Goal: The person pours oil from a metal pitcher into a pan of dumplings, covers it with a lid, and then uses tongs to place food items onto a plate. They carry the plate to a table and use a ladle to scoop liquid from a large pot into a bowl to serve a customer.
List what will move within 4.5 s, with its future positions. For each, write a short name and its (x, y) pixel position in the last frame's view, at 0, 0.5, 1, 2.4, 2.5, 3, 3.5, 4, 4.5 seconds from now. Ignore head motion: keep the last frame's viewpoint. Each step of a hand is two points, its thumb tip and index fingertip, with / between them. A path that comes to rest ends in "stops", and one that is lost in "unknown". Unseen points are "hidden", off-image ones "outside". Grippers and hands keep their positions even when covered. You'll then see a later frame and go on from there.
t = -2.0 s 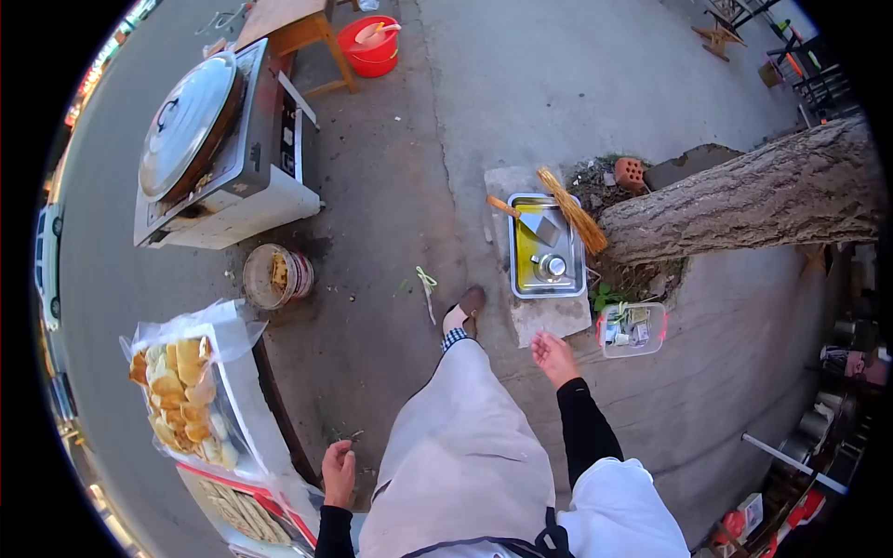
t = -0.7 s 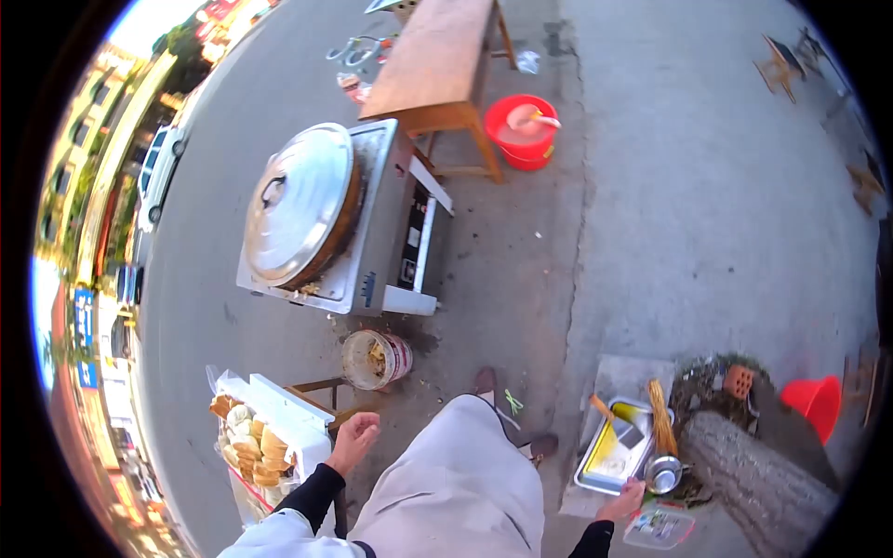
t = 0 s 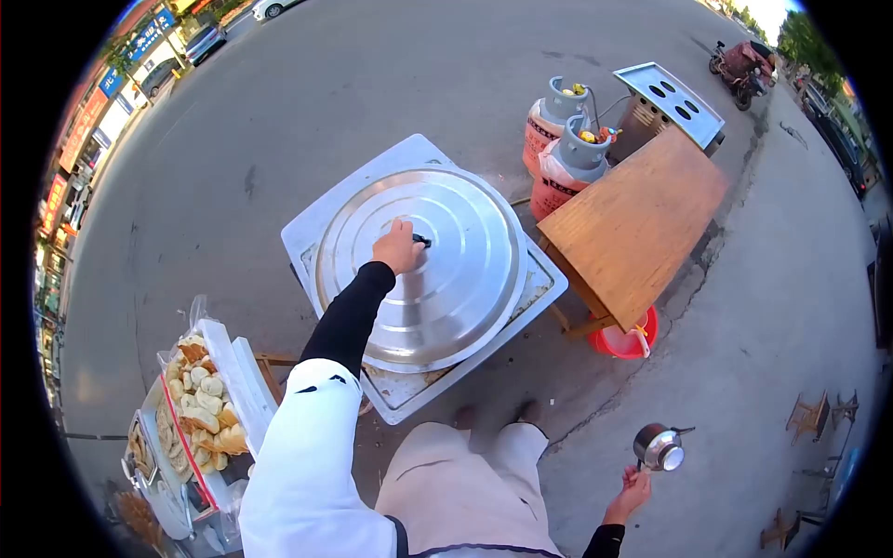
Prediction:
small metal oil pitcher: (659, 448) (643, 279) (531, 224) (547, 272) (541, 287) (409, 322) (352, 228) (482, 207) (431, 314)
large round metal lid: (419, 265) (398, 273) (280, 316) (272, 342) (274, 344) (277, 348) (272, 348) (273, 345) (277, 337)
left hand: (421, 247)/(408, 235) (372, 261)/(363, 261) (246, 330)/(251, 339) (254, 366)/(260, 370) (254, 368)/(260, 372) (252, 372)/(257, 379) (250, 376)/(255, 386) (253, 373)/(257, 382) (255, 364)/(260, 371)
right hand: (647, 471)/(635, 480) (660, 300)/(659, 320) (561, 227)/(563, 247) (561, 268)/(578, 268) (556, 281)/(574, 279) (422, 312)/(441, 302) (366, 214)/(387, 223) (496, 199)/(514, 209) (444, 299)/(468, 304)

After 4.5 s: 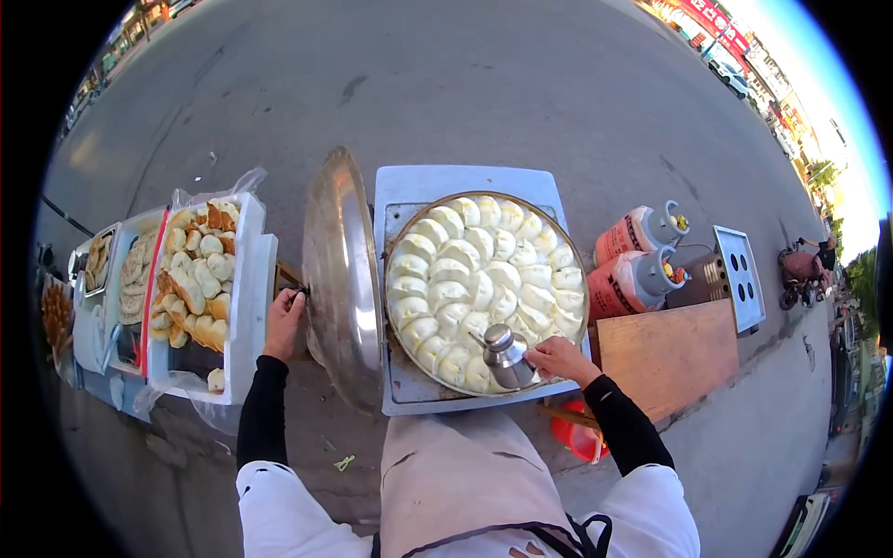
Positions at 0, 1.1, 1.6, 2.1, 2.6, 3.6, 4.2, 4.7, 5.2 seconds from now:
small metal oil pitcher: (507, 357) (531, 324) (595, 355) (630, 391) (634, 380) (412, 458) (331, 551) outside outside
large round metal lid: (342, 282) (379, 281) (472, 297) (501, 297) (503, 291) (476, 285) stops
left hand: (303, 294)/(302, 302) (334, 280)/(329, 290) (459, 279)/(445, 276) (516, 291)/(507, 287) (517, 285)/(508, 281) outside outside unknown
right hand: (527, 354)/(539, 367) (551, 331)/(556, 350) (616, 378)/(605, 391) (652, 407)/(641, 415) (658, 395)/(651, 406) (442, 463)/(457, 468) outside/(341, 555) unknown

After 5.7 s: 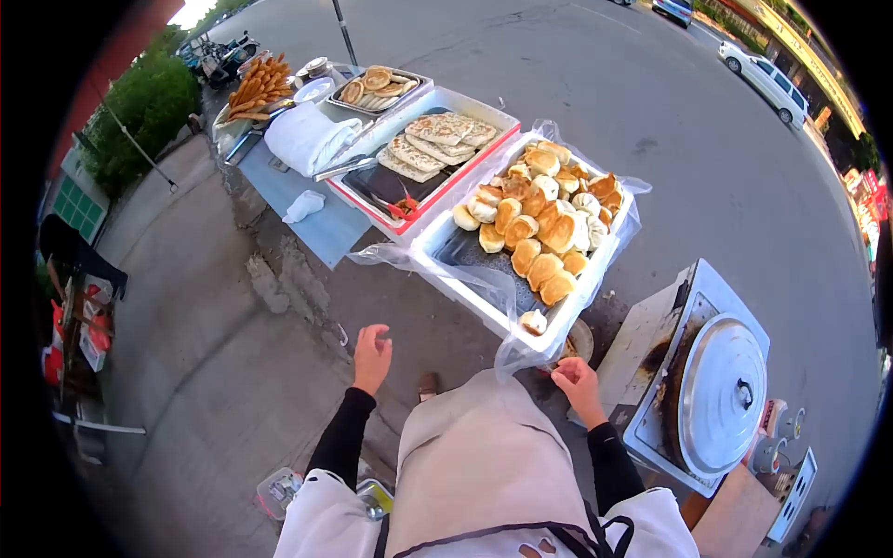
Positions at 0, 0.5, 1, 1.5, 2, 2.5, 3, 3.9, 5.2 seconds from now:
red-handled metal tongs: (396, 204) (396, 204) (396, 204) (396, 204) (396, 204) (396, 204) (391, 191) (444, 183) (374, 160)
partly eaten stuffed bun: (407, 208) (407, 208) (407, 208) (407, 208) (407, 208) (407, 208) (407, 208) (401, 210) (363, 158)
left hand: (389, 345)/(385, 330) (426, 271)/(435, 272) (428, 283)/(432, 279) (411, 255)/(391, 247) (403, 240)/(398, 248) (357, 201)/(357, 195) (333, 195)/(335, 189) (401, 209)/(406, 203) (333, 129)/(345, 119)
right hand: (553, 375)/(560, 365) (511, 337)/(521, 328) (534, 362)/(526, 358) (553, 348)/(552, 345) (571, 366)/(578, 362) (449, 233)/(457, 224) (394, 211)/(409, 188) (430, 227)/(457, 217) (389, 211)/(406, 195)

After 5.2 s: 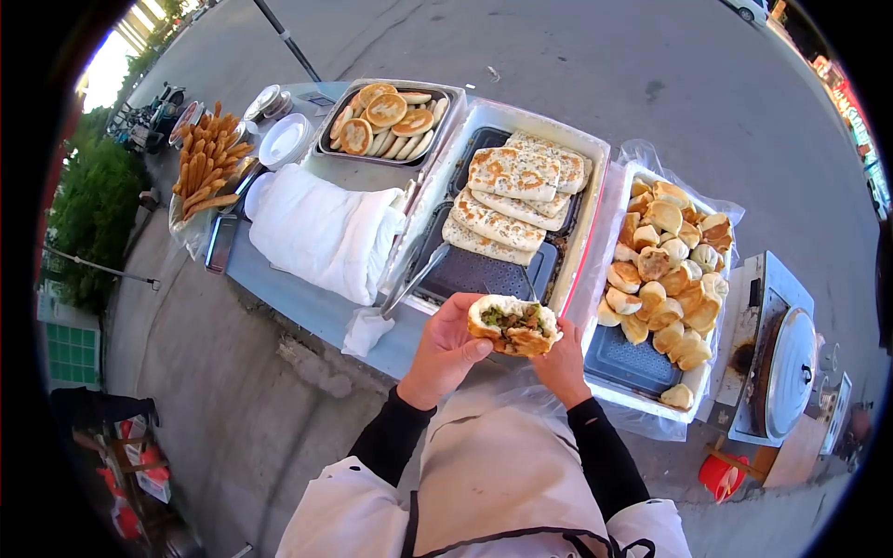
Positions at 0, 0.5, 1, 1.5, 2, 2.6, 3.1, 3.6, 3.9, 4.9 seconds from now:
red-handled metal tongs: (530, 286) (530, 286) (530, 286) (530, 286) (530, 286) (530, 286) (530, 286) (530, 286) (530, 286) (530, 322)
partly eaten stuffed bun: (513, 326) (573, 484) hidden hidden hidden hidden (487, 553) (489, 557) outside (494, 367)
left hand: (493, 344)/(491, 301) (509, 501)/(557, 431) outside/(530, 544) outside outside outside outside/(523, 551) outside outside/(521, 544) (477, 373)/(487, 341)
right hand: (533, 349)/(547, 321) (599, 503)/(619, 480) outside outside outside outside outside outside outside (540, 353)/(554, 331)

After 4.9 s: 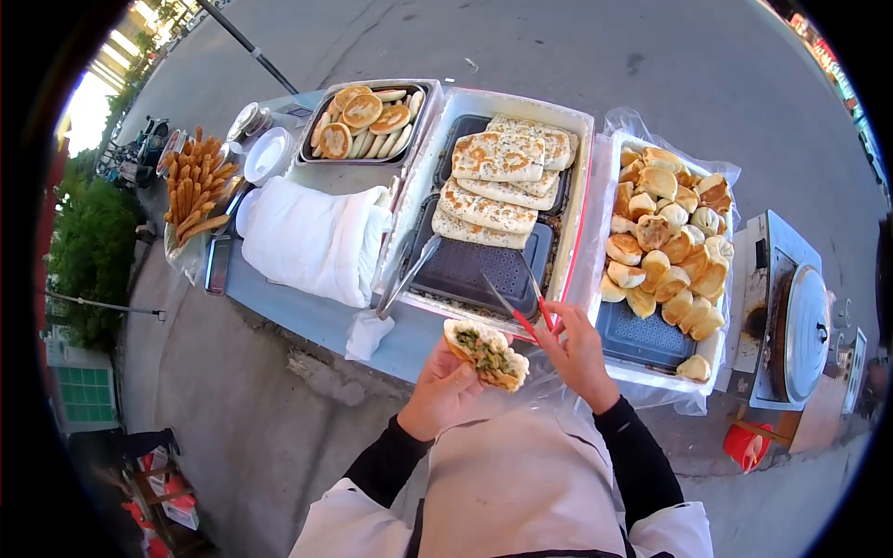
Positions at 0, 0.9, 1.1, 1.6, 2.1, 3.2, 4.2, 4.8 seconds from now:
red-handled metal tongs: (526, 304) (593, 310) (596, 329) (609, 336) (691, 343) (750, 425) (782, 371) (790, 362)
partly eaten stuffed bun: (486, 354) (514, 294) (523, 303) stops
left hand: (470, 363)/(479, 327) (507, 292)/(511, 283) (516, 300)/(520, 289) (512, 290)/(512, 269) (583, 365)/(582, 347) (611, 382)/(603, 373) (632, 384)/(615, 384) (646, 385)/(627, 382)
right hand: (540, 336)/(552, 312) (598, 355)/(604, 334) (595, 373)/(606, 352) (594, 381)/(620, 354) (661, 380)/(672, 363) (721, 448)/(732, 436) (761, 397)/(769, 383) (772, 390)/(777, 373)

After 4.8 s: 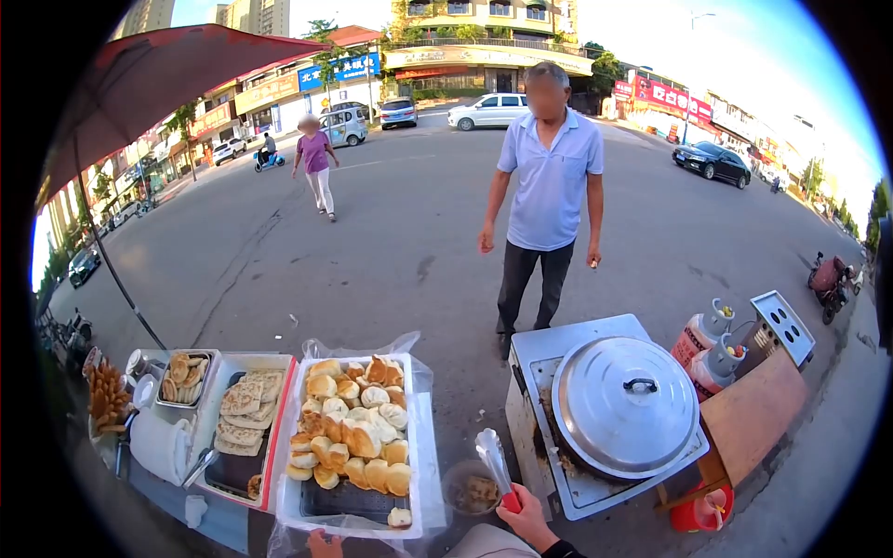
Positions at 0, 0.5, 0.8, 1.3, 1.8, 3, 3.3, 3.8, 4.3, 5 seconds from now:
red-handled metal tongs: (500, 472) (497, 475) (494, 477) (493, 477) (494, 482) (467, 489) (477, 486) (486, 473) (523, 457) (528, 454)
left hand: (335, 534)/(326, 534) (339, 535)/(326, 532) (340, 536)/(326, 532) (343, 538)/(329, 531) (349, 547)/(338, 537) (357, 542)/(337, 528) (357, 541)/(341, 525) (358, 550)/(339, 532) outside/(330, 541) (358, 549)/(338, 529)
right hand: (498, 508)/(509, 488) (496, 512)/(507, 492) (494, 514)/(504, 495) (494, 513)/(504, 494) (496, 520)/(499, 501) (476, 524)/(488, 499) (484, 522)/(496, 497) (485, 512)/(495, 489) (496, 495)/(507, 480) (500, 496)/(512, 482)

